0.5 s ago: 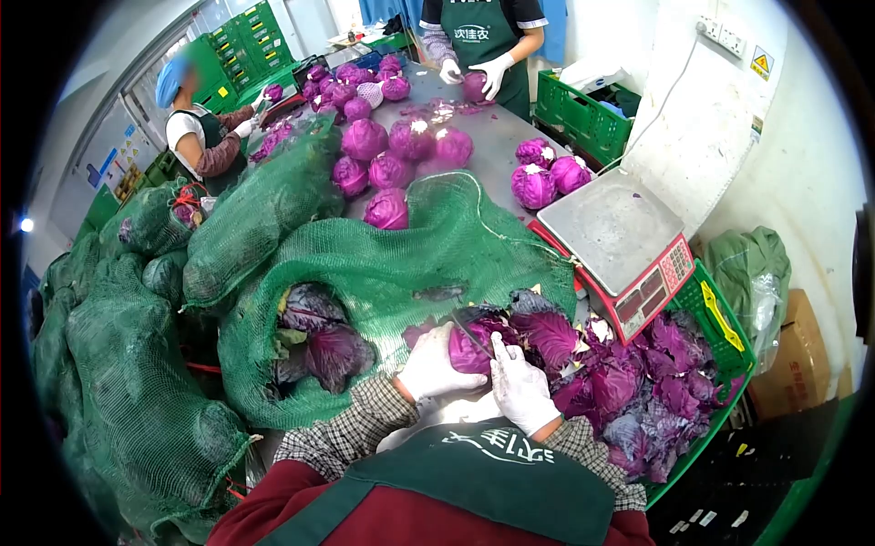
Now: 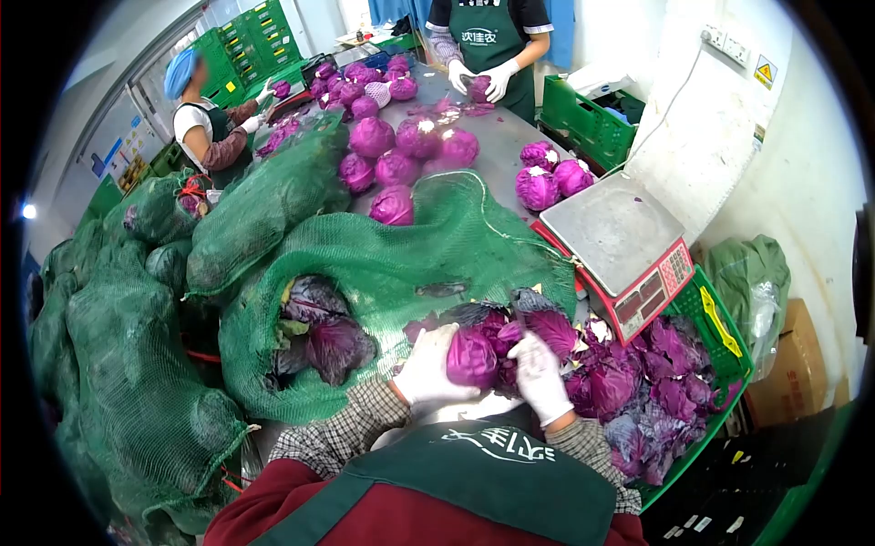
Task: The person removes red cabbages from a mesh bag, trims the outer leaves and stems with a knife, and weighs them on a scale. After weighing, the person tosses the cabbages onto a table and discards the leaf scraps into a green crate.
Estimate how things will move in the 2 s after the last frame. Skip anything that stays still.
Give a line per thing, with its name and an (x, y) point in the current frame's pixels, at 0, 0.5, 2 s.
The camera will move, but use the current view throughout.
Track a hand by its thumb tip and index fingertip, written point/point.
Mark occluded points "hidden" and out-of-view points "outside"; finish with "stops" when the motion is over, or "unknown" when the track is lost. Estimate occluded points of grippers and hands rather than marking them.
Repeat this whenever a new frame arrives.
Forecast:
red cabbage: (470, 358) (487, 351) (493, 374)
knife: (525, 332) (558, 309) (511, 361)
purple cabbage leaf: (507, 337) (529, 371) hidden
left hand: (475, 392)/(453, 324) (482, 384)/(484, 314) (503, 401)/(481, 338)
right hand: (523, 347)/(515, 342) (531, 347)/(559, 307) (512, 388)/(524, 356)

